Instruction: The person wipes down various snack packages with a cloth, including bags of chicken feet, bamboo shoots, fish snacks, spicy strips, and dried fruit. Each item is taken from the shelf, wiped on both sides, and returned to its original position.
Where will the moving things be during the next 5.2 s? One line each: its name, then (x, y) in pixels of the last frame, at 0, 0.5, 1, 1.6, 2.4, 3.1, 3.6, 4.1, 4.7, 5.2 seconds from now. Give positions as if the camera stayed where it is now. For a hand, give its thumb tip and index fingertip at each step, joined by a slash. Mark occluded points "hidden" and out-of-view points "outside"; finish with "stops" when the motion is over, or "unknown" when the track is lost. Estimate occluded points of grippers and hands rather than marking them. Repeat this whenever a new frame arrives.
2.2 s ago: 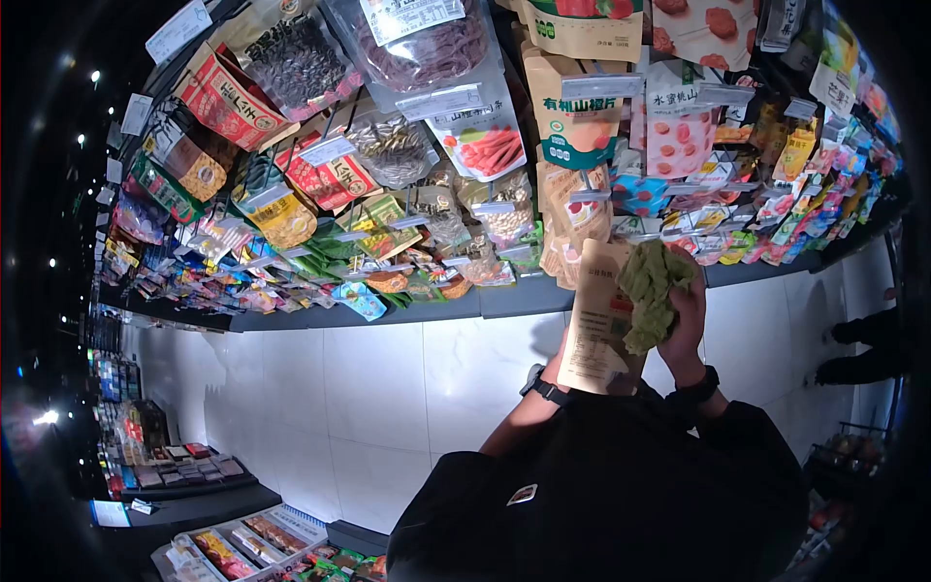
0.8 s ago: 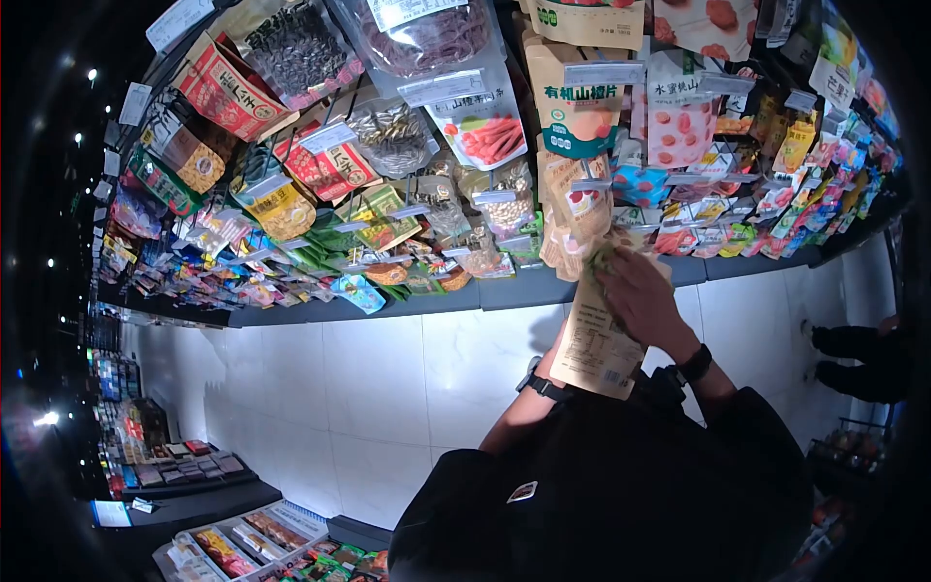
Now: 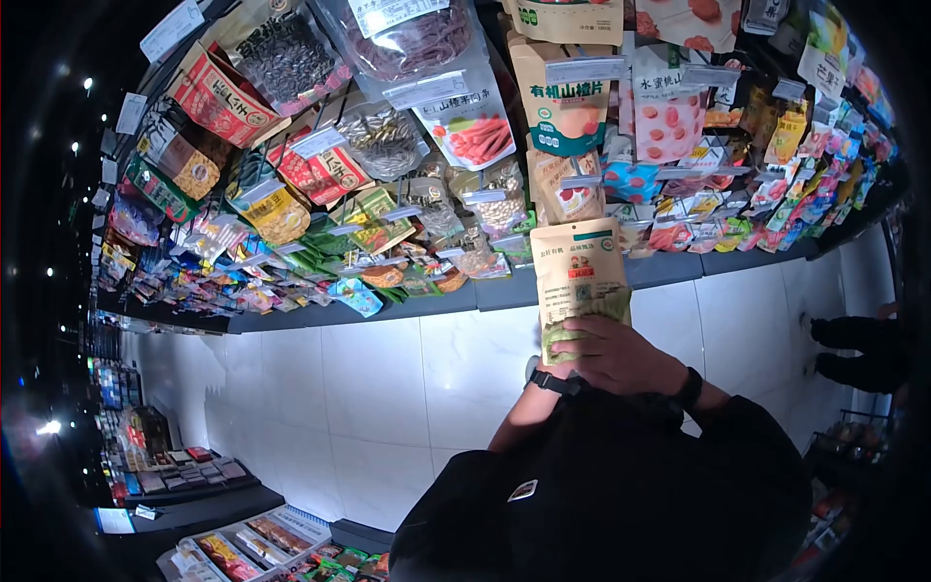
green cloth: (582, 323) (622, 307) (655, 267) (689, 222) (636, 225) (647, 252) (703, 263) (739, 265) (769, 316) (781, 231)
tan and teal hawthorn slice pouch: (580, 291) (604, 297) (667, 285) (628, 244) (571, 113) stops
pink and white peach hawthorn pouch: (669, 108) (669, 108) (669, 108) (669, 108) (669, 108) (669, 108) (677, 110) (705, 131) (727, 243) (719, 263)
left hand: (556, 299)/(588, 285) (582, 295)/(613, 281) (691, 313)/(666, 264) (614, 188)/(615, 188) (560, 65)/(553, 66) (618, 146)/(604, 123) (670, 125)/(659, 120) (699, 144)/(688, 132) (707, 250)/(706, 243) (692, 266)/(714, 259)
right hand: (590, 367)/(572, 355) (622, 349)/(605, 326) (687, 299)/(680, 284) (669, 219)/(671, 222) (648, 199)/(643, 207) (660, 226)/(654, 233) (716, 238)/(710, 244) (749, 240)/(742, 247) (761, 256)/(749, 255) (799, 239)/(793, 217)

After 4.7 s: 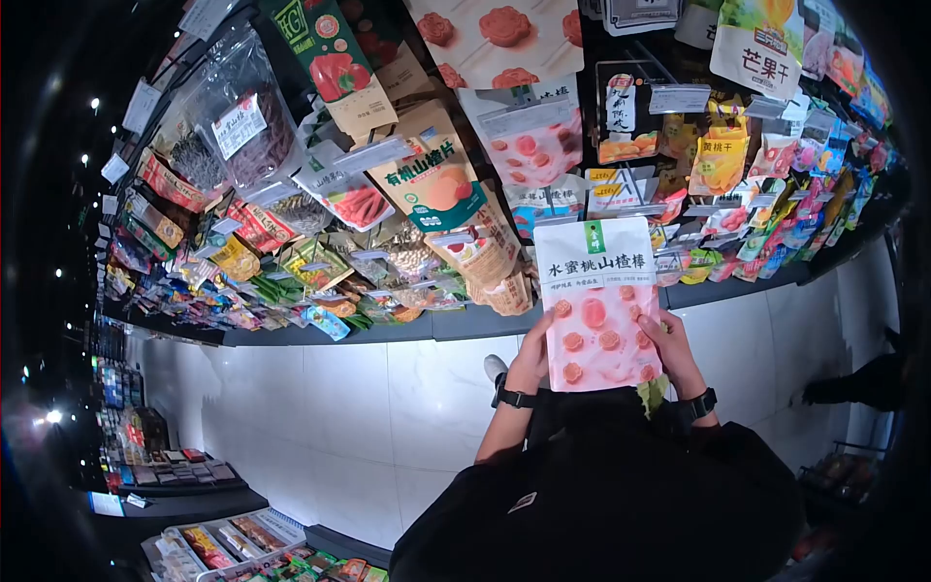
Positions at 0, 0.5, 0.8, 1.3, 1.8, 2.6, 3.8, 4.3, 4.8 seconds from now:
green cloth: (652, 390) (678, 288) (583, 326) (578, 318) (605, 323) (586, 324) (614, 305) (604, 275) (590, 217)
pink and white peach hawthorn pouch: (598, 304) (599, 323) (607, 325) (603, 330) (591, 327) (589, 320) (574, 303) (549, 249) (548, 173)
left hand: (564, 313)/(579, 302) (563, 326)/(598, 317) (566, 324)/(595, 312) (566, 331)/(593, 317) (551, 329)/(584, 316) (553, 318)/(581, 302) (551, 309)/(577, 292) (513, 229)/(525, 218) (497, 125)/(497, 126)
right hand: (647, 319)/(637, 315) (704, 298)/(699, 270) (609, 347)/(588, 328) (600, 338)/(582, 323) (621, 348)/(603, 330) (601, 363)/(576, 350) (630, 322)/(620, 298) (611, 248)/(609, 258) (602, 197)/(601, 196)

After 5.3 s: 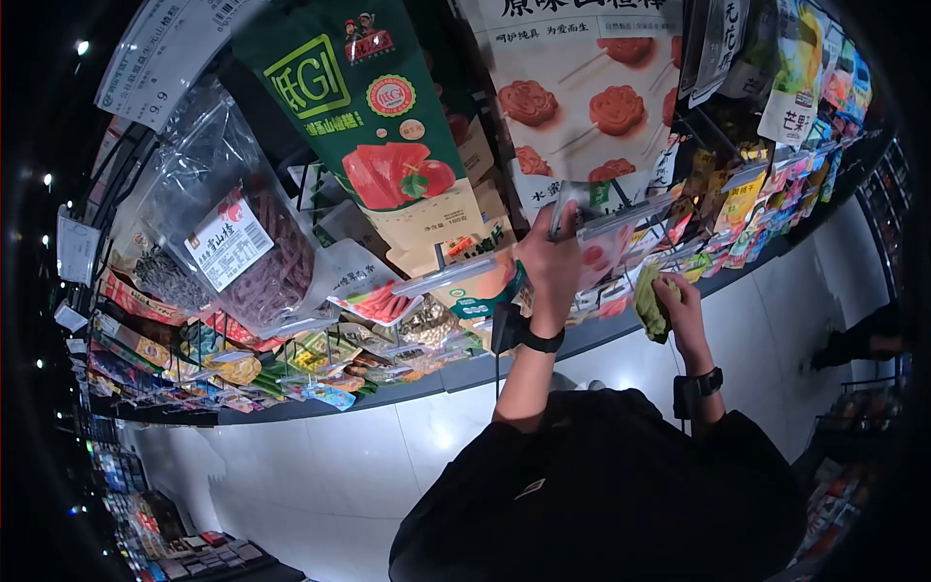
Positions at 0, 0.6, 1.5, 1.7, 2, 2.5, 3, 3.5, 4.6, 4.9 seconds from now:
green cloth: (650, 303) (673, 323) (733, 327) (736, 328) (749, 322) (760, 378) (717, 424) (729, 404) (750, 396) (752, 398)
black dried tangerine peel packet: (667, 171) (667, 171) (692, 187) (721, 217) (713, 276) (724, 340) (727, 416) (726, 420) (745, 363) (746, 353)
left hand: (572, 207)/(565, 206) (563, 235)/(537, 226) (703, 217)/(691, 203) (724, 245)/(710, 221) (711, 316)/(697, 293) (679, 342)/(706, 321) (696, 403)/(727, 394) (701, 416)/(717, 404) (722, 367)/(739, 356) (728, 365)/(745, 351)
right hand: (662, 284)/(657, 281) (683, 303)/(678, 301) (734, 310)/(728, 310) (736, 312)/(730, 312) (755, 303)/(745, 303) (756, 348)/(751, 356) (737, 427)/(733, 407) (730, 435)/(734, 412) (756, 407)/(754, 386) (757, 410)/(756, 391)

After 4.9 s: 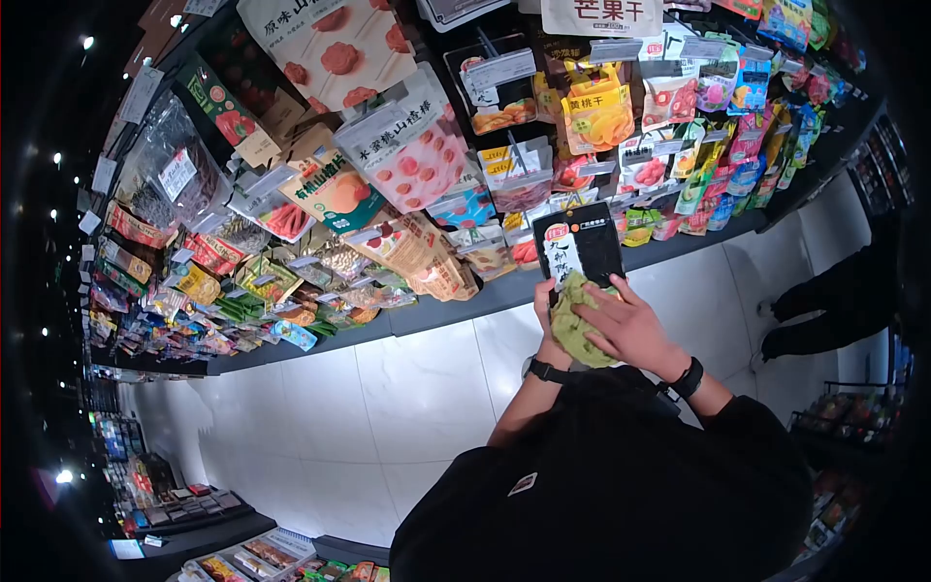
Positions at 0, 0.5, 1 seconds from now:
green cloth: (580, 320) (593, 308) (608, 318)
black dried tangerine peel packet: (580, 269) (562, 263) (589, 252)
left hand: (558, 281)/(583, 268) (543, 275)/(553, 259) (596, 281)/(599, 267)
right hand: (592, 337)/(585, 312) (610, 317)/(609, 283) (615, 286)/(607, 264)

